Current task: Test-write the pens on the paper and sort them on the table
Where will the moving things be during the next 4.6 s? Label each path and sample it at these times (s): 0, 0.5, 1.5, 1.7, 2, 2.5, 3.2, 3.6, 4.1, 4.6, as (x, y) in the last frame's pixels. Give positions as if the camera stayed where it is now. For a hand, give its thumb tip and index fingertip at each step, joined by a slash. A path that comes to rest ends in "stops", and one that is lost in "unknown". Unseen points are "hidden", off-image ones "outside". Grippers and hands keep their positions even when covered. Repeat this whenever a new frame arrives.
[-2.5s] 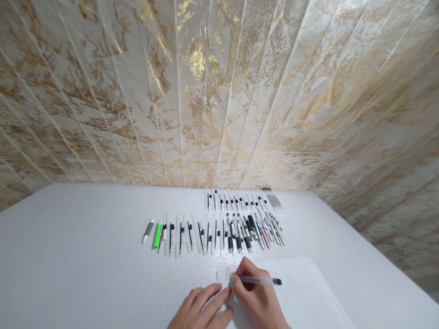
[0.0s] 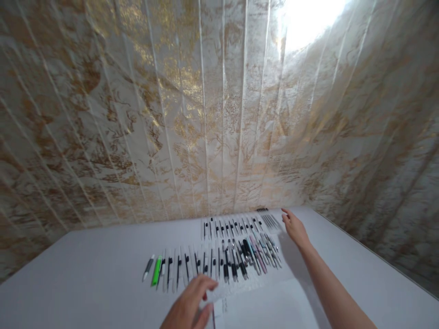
clear pen barrel: (202, 229) hidden hidden hidden hidden hidden hidden (213, 229) (233, 274) (233, 276)
black ink refill: (204, 230) hidden hidden hidden hidden hidden hidden hidden (263, 236) (241, 257)
small black end cap: (206, 224) (206, 224) (202, 220) (203, 234) (203, 234) (203, 234) (203, 235) hidden hidden hidden
left hand: (208, 282)/(214, 273) (211, 228)/(209, 221) (202, 222)/(199, 218) (199, 223)/(196, 218) (194, 224)/(192, 219) (197, 221)/(196, 216) (204, 232)/(203, 227) (219, 234)/(219, 240) (242, 285)/(237, 295) (242, 286)/(240, 292)
right hand: (282, 216)/(280, 212) (296, 222)/(292, 215) (295, 224)/(292, 217) (296, 224)/(292, 217) (296, 224)/(292, 217) (284, 224)/(280, 216) (279, 226)/(273, 220) (259, 227)/(253, 226) (282, 213)/(280, 221) (253, 234)/(253, 243)

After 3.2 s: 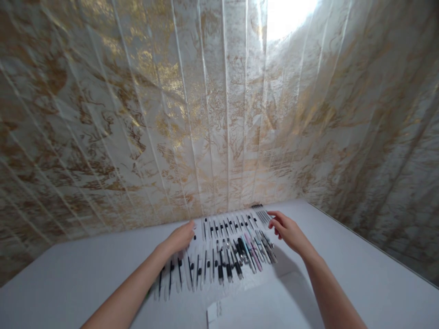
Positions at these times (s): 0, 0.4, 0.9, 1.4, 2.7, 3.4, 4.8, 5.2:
clear pen barrel: hidden (204, 231) (222, 277) (222, 280) (217, 277) (214, 279) (217, 278) (226, 263)
black ink refill: hidden hidden (257, 234) (234, 257) hidden hidden hidden hidden
small black end cap: (195, 238) hidden hidden hidden (216, 276) hidden hidden hidden
left hand: (197, 234)/(196, 229) (210, 235)/(211, 241) (230, 289)/(228, 299) (231, 290)/(230, 295) (227, 284)/(233, 284) (220, 284)/(224, 296) (224, 285)/(231, 293) (230, 275)/(232, 286)
right hand: (272, 221)/(266, 216) (250, 225)/(245, 224) (270, 210)/(269, 218) (239, 235)/(241, 244) (229, 273)/(223, 275) (214, 269)/(225, 286) (218, 267)/(227, 283) (226, 245)/(240, 258)

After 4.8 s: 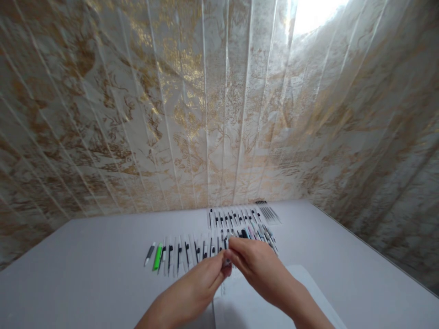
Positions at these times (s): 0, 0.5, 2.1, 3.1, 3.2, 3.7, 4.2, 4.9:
clear pen barrel: (227, 260) (236, 247) (248, 280) (248, 281) (248, 281) (248, 281) (253, 276) (248, 281)
left hand: (234, 266)/(238, 274) (239, 258)/(240, 269) unknown
right hand: (227, 251)/(235, 265) (237, 231)/(249, 244) (230, 283)/(233, 290) (232, 284)/(234, 290) (231, 285)/(234, 290) (232, 285)/(234, 291) (233, 277)/(235, 285) (232, 285)/(235, 291)

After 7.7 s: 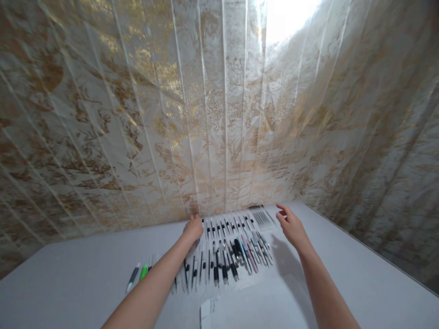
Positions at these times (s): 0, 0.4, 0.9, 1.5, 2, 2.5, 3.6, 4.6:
clear pen barrel: (200, 228) (202, 227) (205, 227) (209, 226) (216, 267) (215, 272) (214, 269) (210, 267)
black ink refill: hidden hidden hidden hidden (227, 253) (243, 247) hidden hidden
small black end cap: (203, 220) (203, 220) (203, 220) hidden hidden hidden (226, 260) hidden
right hand: (278, 214)/(276, 207) (284, 210)/(281, 203) (284, 211)/(278, 203) (249, 222)/(245, 223) (229, 240)/(234, 246) (268, 226)/(268, 232) (229, 266)/(223, 271) (217, 254)/(224, 281)

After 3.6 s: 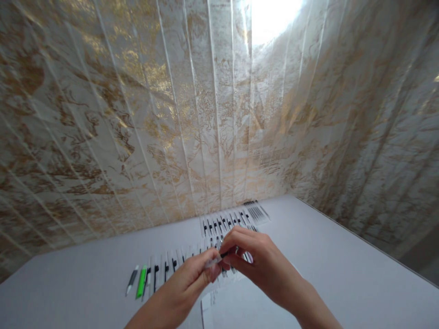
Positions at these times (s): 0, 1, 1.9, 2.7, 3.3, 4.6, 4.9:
clear pen barrel: (213, 262) (208, 261) (209, 261) (216, 257) (239, 286) (240, 290) (239, 290)
small black end cap: (224, 255) hidden hidden hidden (263, 281) (264, 284) (262, 285)
left hand: (220, 266)/(224, 270) (215, 265)/(217, 271) (218, 266)/(216, 281) (204, 252)/(212, 237) outside outside outside
right hand: (226, 258)/(221, 262) (215, 247)/(223, 272) (215, 250)/(220, 268) (209, 271)/(217, 284) (224, 293)/(224, 296) (221, 299)/(224, 305) (223, 299)/(225, 304)

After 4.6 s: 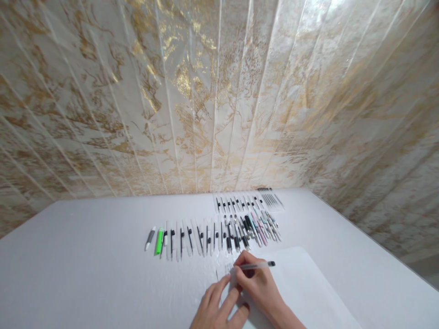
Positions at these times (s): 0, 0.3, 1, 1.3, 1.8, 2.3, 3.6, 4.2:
clear pen barrel: (255, 266) (254, 266) (254, 267) (254, 266) (255, 266) (273, 266) (290, 195) (283, 201)
small black end cap: (272, 263) (270, 264) (271, 264) (270, 264) (271, 263) (295, 267) (285, 183) hidden
right hand: (236, 270)/(239, 276) (237, 270)/(239, 275) (237, 272)/(239, 278) (237, 271)/(239, 276) (238, 271)/(242, 276) (246, 259)/(245, 263) (285, 199)/(285, 195) (278, 200)/(279, 197)

